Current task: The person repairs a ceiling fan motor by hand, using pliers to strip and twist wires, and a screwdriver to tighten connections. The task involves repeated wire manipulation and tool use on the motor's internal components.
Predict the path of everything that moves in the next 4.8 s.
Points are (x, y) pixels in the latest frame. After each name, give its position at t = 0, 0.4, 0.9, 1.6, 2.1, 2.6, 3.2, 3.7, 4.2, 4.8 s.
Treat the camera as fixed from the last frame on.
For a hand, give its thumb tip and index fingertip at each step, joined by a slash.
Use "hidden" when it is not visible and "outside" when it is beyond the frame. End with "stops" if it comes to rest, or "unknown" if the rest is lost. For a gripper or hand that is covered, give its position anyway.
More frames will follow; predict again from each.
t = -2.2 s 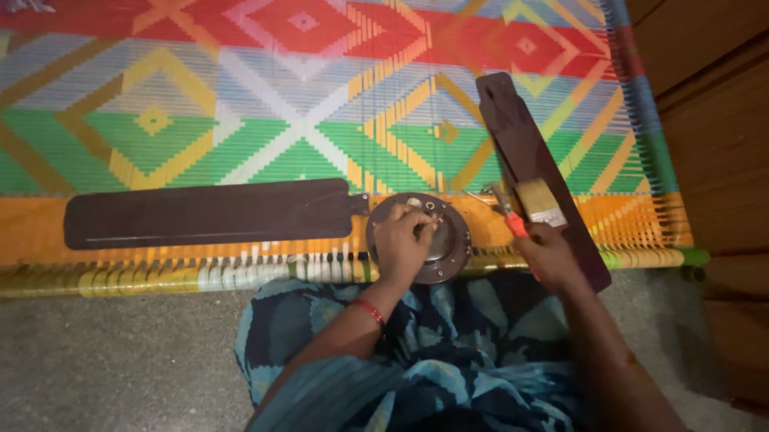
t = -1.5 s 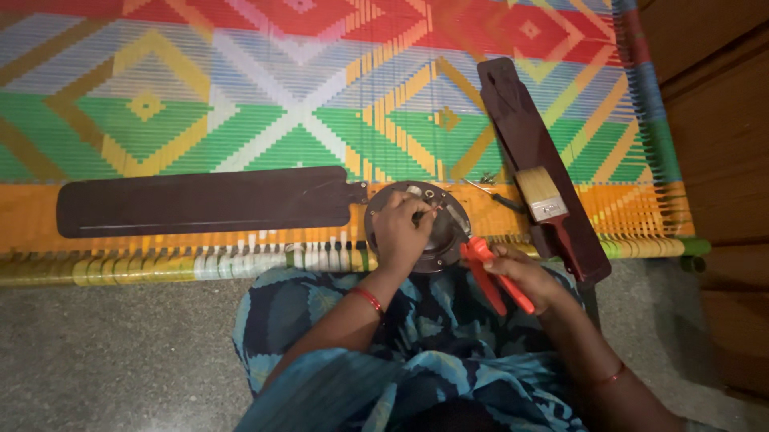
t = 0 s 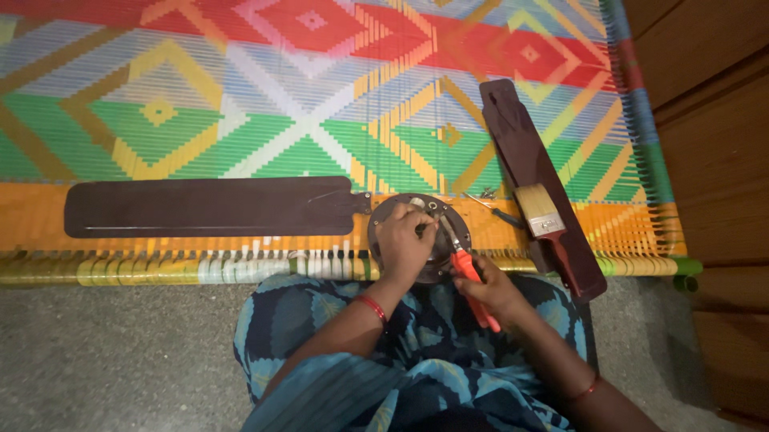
right hand: (458, 284)/(458, 264) (450, 282)/(453, 252) (465, 284)/(462, 265) (468, 275)/(453, 261) (461, 263)/(443, 258) (461, 259)/(445, 256) (457, 262)/(443, 260) (454, 268)/(445, 261) (451, 267)/(445, 264) (456, 259)/(445, 256)

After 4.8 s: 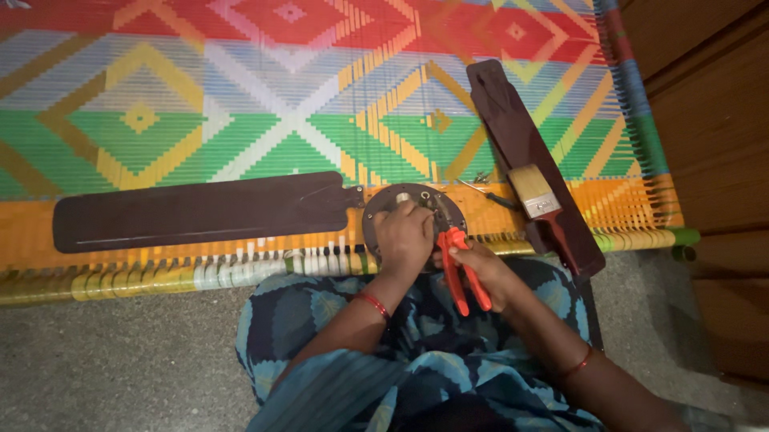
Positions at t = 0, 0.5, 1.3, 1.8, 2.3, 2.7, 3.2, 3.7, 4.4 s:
left hand: (430, 216)/(430, 216) (432, 216)/(429, 218) (433, 218)/(429, 218) (434, 217)/(431, 218) (434, 219)/(431, 220) (439, 220)/(431, 223) (459, 239)/(446, 248) (457, 237)/(450, 259) (467, 248)/(454, 241)
right hand: (451, 248)/(441, 246) (458, 249)/(452, 253) (454, 252)/(445, 248) (453, 254)/(444, 248) (452, 252)/(445, 251) (449, 253)/(442, 252) (450, 254)/(456, 235) (451, 264)/(443, 271) (450, 275)/(441, 273)

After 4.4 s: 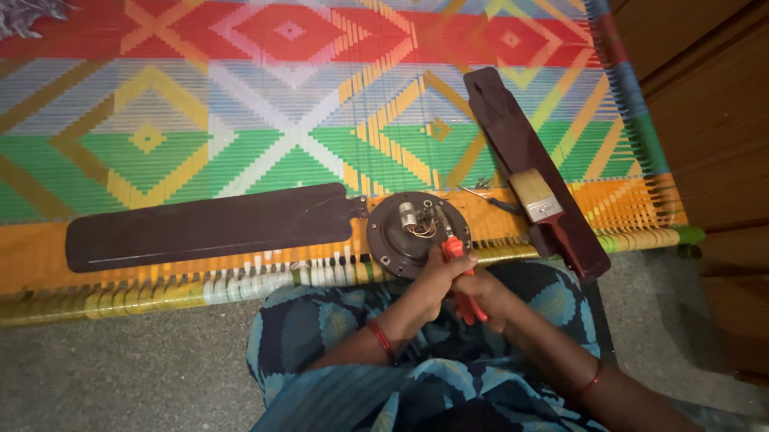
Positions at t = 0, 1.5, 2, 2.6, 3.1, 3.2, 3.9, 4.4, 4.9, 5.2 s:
orange-handled pliers: (458, 262) (456, 255) (468, 264) (466, 267) (456, 258) (454, 259) (450, 251) (447, 251) (443, 255) (455, 261)
left hand: (470, 257)/(457, 250) (473, 263)/(473, 248) (474, 260)/(463, 236) (463, 256)/(448, 246) (436, 230)/(434, 225) (434, 229)/(434, 223) (428, 227)/(426, 222) stops
right hand: (455, 284)/(446, 282) (445, 280)/(448, 275) (466, 275)/(453, 279) (464, 283)/(451, 287) (447, 277)/(445, 275) (446, 279)/(443, 277) (449, 274)/(462, 248) (442, 277)/(453, 257) (429, 262)/(430, 270) (455, 263)/(437, 271)

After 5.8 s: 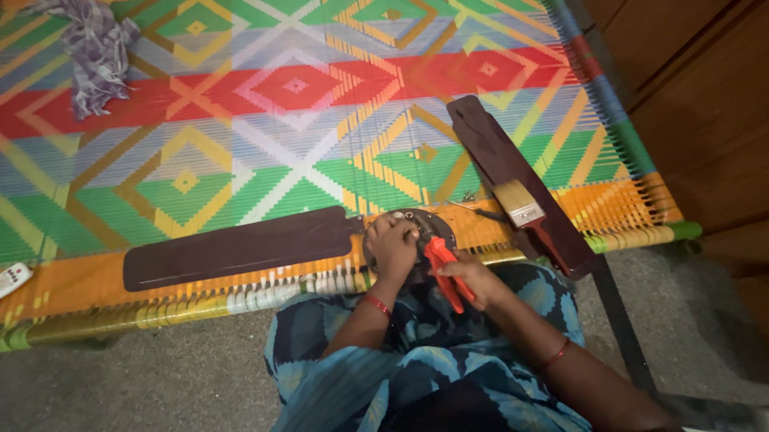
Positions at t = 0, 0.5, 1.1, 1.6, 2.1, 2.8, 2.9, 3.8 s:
right hand: (443, 271)/(436, 259) (444, 264)/(436, 258) (447, 266)/(436, 259) (444, 265)/(434, 260) (442, 268)/(433, 260) (443, 269)/(435, 261) (442, 267)/(433, 259) (423, 267)/(422, 264)

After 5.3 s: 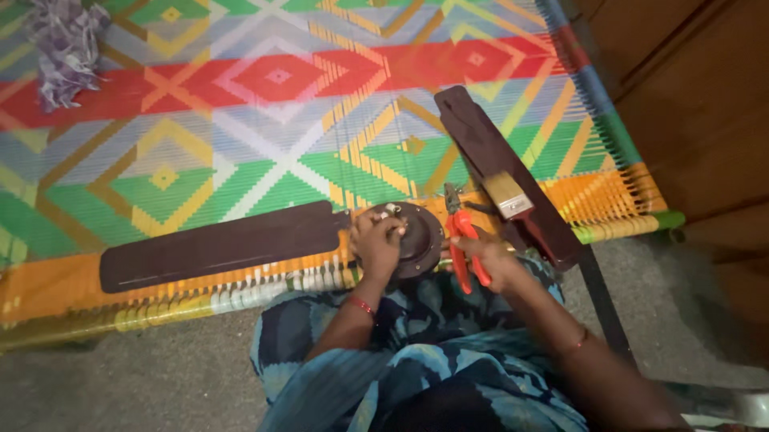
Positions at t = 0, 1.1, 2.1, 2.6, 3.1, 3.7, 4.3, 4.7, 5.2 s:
orange-handled pliers: (463, 235) (499, 223) (483, 229) (475, 226) (481, 222) stops
left hand: (403, 230)/(400, 226) (399, 234)/(402, 230) (393, 253)/(383, 238) (406, 240)/(402, 234) (407, 223)/(411, 222) (405, 226)/(409, 220) (411, 224)/(409, 221) (411, 228)/(410, 225) (410, 230)/(408, 227)
right hand: (456, 239)/(450, 231) (499, 244)/(495, 205) (480, 240)/(477, 218) (467, 236)/(468, 220) (421, 232)/(419, 220) (436, 221)/(440, 218) (419, 226)/(420, 220) (429, 227)/(428, 229) (425, 239)/(423, 231)

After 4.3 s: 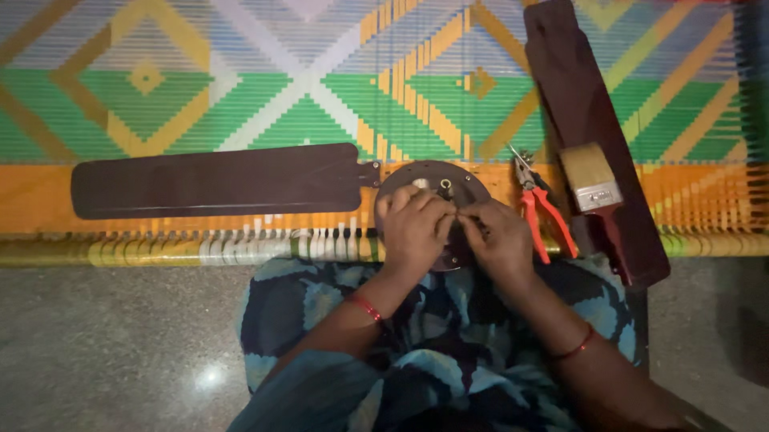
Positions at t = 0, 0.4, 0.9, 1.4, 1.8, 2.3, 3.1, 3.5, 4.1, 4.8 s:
left hand: (452, 213)/(450, 210) (450, 217)/(449, 214) (448, 220)/(447, 215) (450, 223)/(447, 217) (454, 222)/(452, 219) (449, 223)/(448, 216) (434, 209)/(433, 206) (436, 210)/(434, 206) (433, 222)/(430, 218) (435, 223)/(433, 218)

